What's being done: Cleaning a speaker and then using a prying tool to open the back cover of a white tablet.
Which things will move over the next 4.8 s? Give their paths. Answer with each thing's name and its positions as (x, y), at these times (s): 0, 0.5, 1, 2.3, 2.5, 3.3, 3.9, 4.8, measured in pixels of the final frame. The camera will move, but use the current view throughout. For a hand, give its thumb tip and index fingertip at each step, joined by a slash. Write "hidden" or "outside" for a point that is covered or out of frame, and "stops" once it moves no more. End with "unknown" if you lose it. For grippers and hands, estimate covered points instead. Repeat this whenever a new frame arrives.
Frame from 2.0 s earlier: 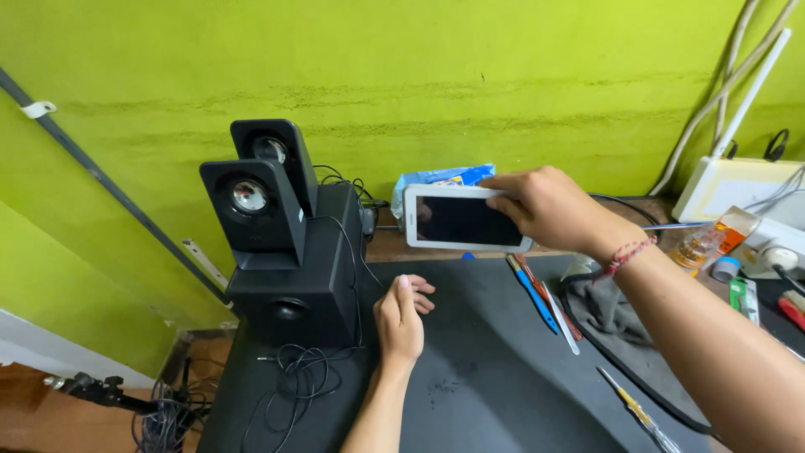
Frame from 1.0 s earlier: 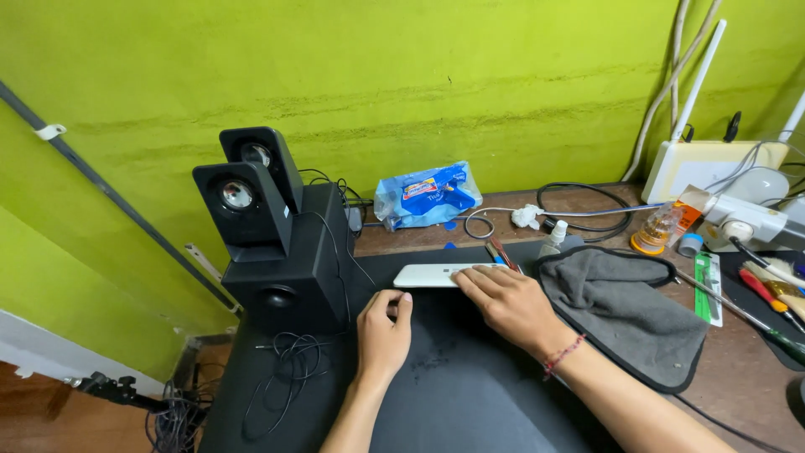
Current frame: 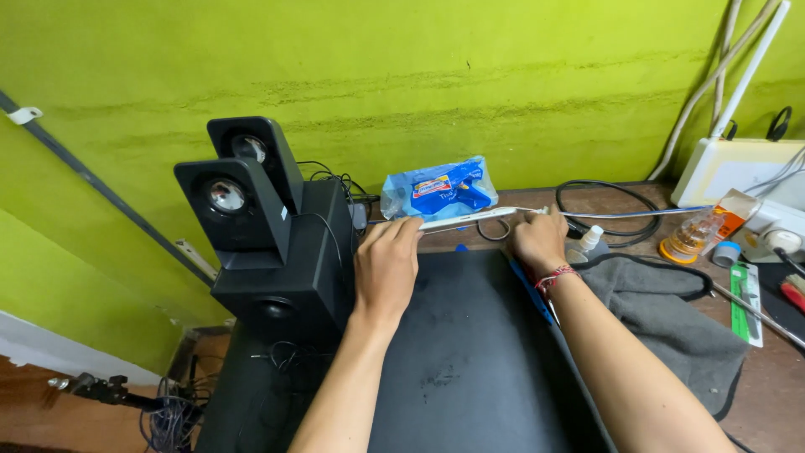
white tablet: (463, 219) (455, 197) (452, 215) (451, 219) (460, 214) (438, 210) (439, 212) (446, 217)
crumpled white wipe: (538, 211) (469, 253) (407, 391) (503, 300) (409, 410) (400, 377) (393, 352) (392, 374)
left hand: (423, 232)/(421, 222) (407, 220)/(408, 208) (400, 237)/(401, 224) (401, 236)/(402, 225) (412, 233)/(411, 221) (388, 233)/(387, 223) stops
right hand: (522, 223)/(522, 217) (475, 256)/(473, 228) (408, 402)/(414, 392) (507, 315)/(509, 303) (419, 431)/(420, 416) (389, 351)/(389, 346) (400, 363)/(398, 353) (395, 390)/(398, 383)

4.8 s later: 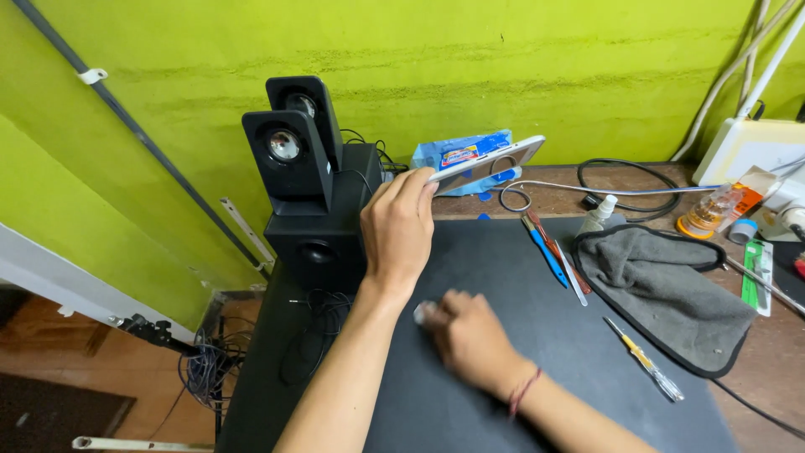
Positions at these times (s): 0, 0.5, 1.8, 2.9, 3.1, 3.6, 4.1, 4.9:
white tablet: (485, 166) (494, 175) (512, 161) (466, 227) (465, 255) (476, 302) (474, 308) (470, 307)
crumpled white wipe: (424, 312) (435, 312) hidden (555, 226) (552, 193) (567, 188) stops
blue plastic prying pick: (483, 216) (483, 216) (483, 216) (483, 216) (483, 216) (483, 216) (486, 212) (480, 200)
left hand: (432, 183)/(433, 169) (440, 192)/(441, 180) (459, 176)/(460, 166) (420, 245)/(421, 236) (418, 271)/(420, 264) (449, 331)/(454, 321) (431, 350)/(452, 344) (446, 344)/(436, 317)
right hand: (425, 327)/(428, 323) (449, 329)/(444, 319) (372, 450)/(377, 445) (567, 224)/(570, 218) (540, 208)/(558, 178) (522, 263)/(510, 257) (485, 204)/(491, 207) (483, 192)/(487, 186)

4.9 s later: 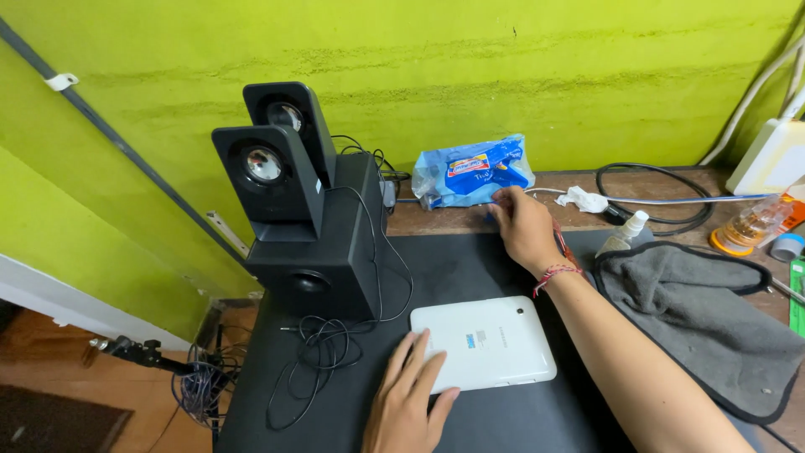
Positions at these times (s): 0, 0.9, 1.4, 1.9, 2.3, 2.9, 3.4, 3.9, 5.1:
white tablet: (482, 344) (491, 346) (481, 331) (495, 336) (496, 335) (501, 337) (499, 337) (492, 337) (501, 296)
blue plastic prying pick: (491, 216) (546, 297) (552, 291) (542, 300) (538, 310) (539, 305) (551, 303) hidden (560, 315)
left hand: (454, 388)/(443, 356) (501, 391)/(497, 317) (524, 331)/(465, 285) (517, 314)/(448, 273) (500, 314)/(446, 277) (524, 329)/(479, 274) (526, 332)/(485, 274) (493, 295)/(457, 269) (512, 306)/(478, 250)
right hand: (493, 207)/(498, 200) (544, 302)/(537, 291) (552, 297)/(544, 285) (548, 304)/(540, 291) (545, 309)/(534, 298) (548, 310)/(536, 296) (555, 307)/(543, 300) (534, 319)/(526, 331) (525, 352)/(497, 291)

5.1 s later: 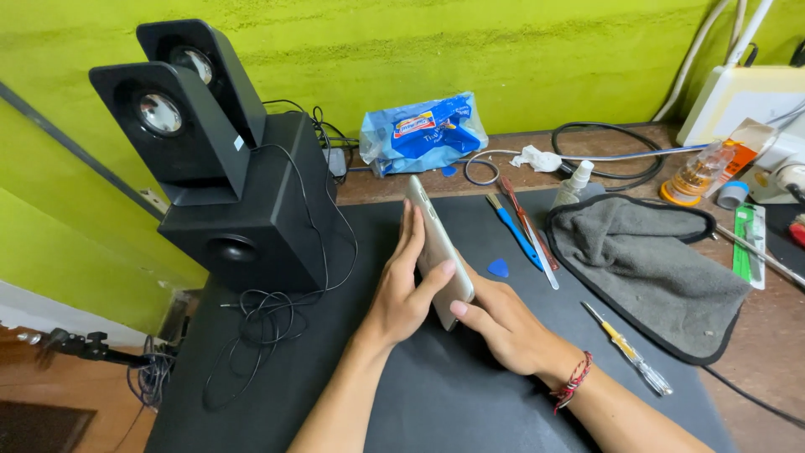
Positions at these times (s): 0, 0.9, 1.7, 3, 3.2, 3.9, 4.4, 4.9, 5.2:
white tablet: (436, 252) (433, 250) (431, 251) (435, 249) (428, 253) stops
left hand: (449, 262)/(416, 207) (437, 288)/(428, 209) (424, 279)/(425, 214) (441, 286)/(433, 213) (463, 307)/(441, 211) (456, 313)/(437, 232) stops
right hand: (455, 304)/(432, 246) (430, 330)/(438, 249) (426, 329)/(435, 255) (435, 324)/(441, 244) (447, 309)/(444, 239) (488, 273)/(488, 259) (501, 278)/(504, 274) (508, 286)/(514, 275) (481, 262)/(485, 258)

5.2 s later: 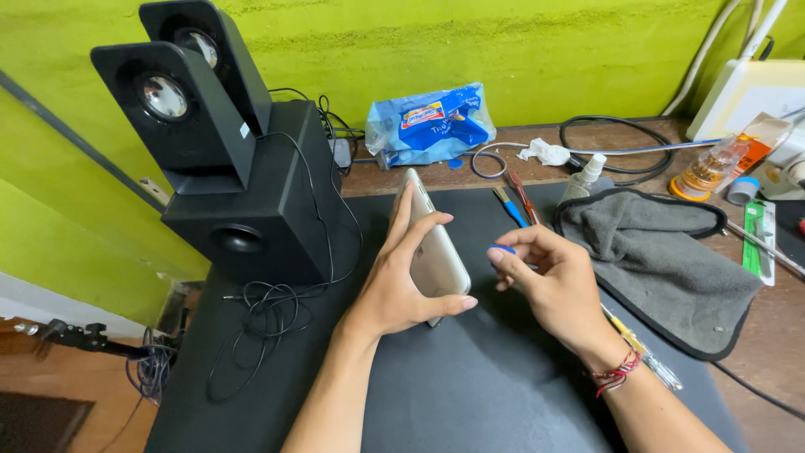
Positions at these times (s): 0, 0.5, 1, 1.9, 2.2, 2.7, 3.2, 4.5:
white tablet: (434, 247) (436, 242) (420, 238) (419, 235) (417, 233) (414, 231) (417, 234) (418, 258)
blue plastic prying pick: (503, 250) (507, 242) (479, 258) hidden hidden hidden hidden hidden
left hand: (472, 306)/(453, 221) (491, 302)/(457, 224) (485, 265)/(431, 217) (483, 273)/(437, 216) (487, 274)/(438, 212) (485, 275)/(433, 208) (465, 283)/(429, 190) (426, 208)/(404, 193)
right hand: (491, 255)/(496, 252) (499, 245)/(499, 267) (487, 252)/(489, 273) (468, 228)/(478, 254) (456, 218)/(467, 239) (444, 203)/(453, 217) (456, 213)/(461, 235) (463, 247)/(454, 267)

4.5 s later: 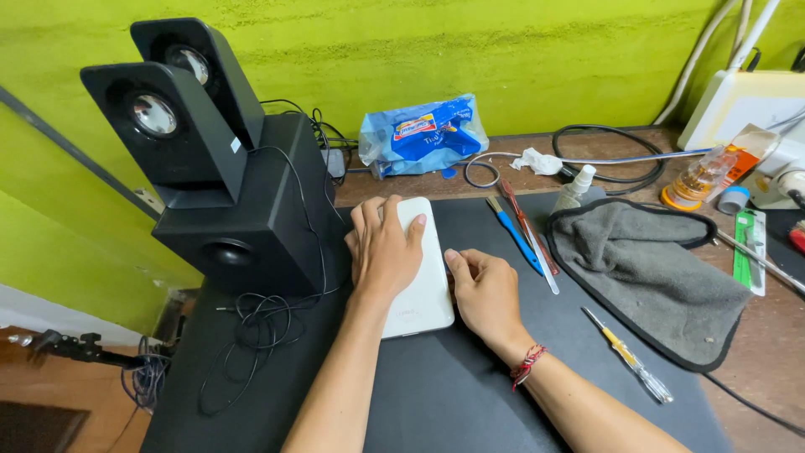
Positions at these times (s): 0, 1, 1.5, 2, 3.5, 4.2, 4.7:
white tablet: (413, 268) (412, 268) (410, 268) (415, 272) (423, 282) (405, 272) (406, 273)
blue plastic prying pick: hidden hidden hidden (464, 261) (452, 252) (450, 279) (443, 282)
left hand: (420, 218)/(399, 202) (427, 216)/(402, 203) (426, 219)/(394, 202) (440, 220)/(406, 212) (456, 231)/(425, 221) (416, 208)/(392, 208) (414, 207)/(385, 208)
right hand: (457, 256)/(449, 276) (459, 255)/(450, 279) (455, 250)/(450, 276) (453, 263)/(445, 292) (457, 247)/(459, 281) (449, 278)/(458, 309) (445, 280)/(452, 313)

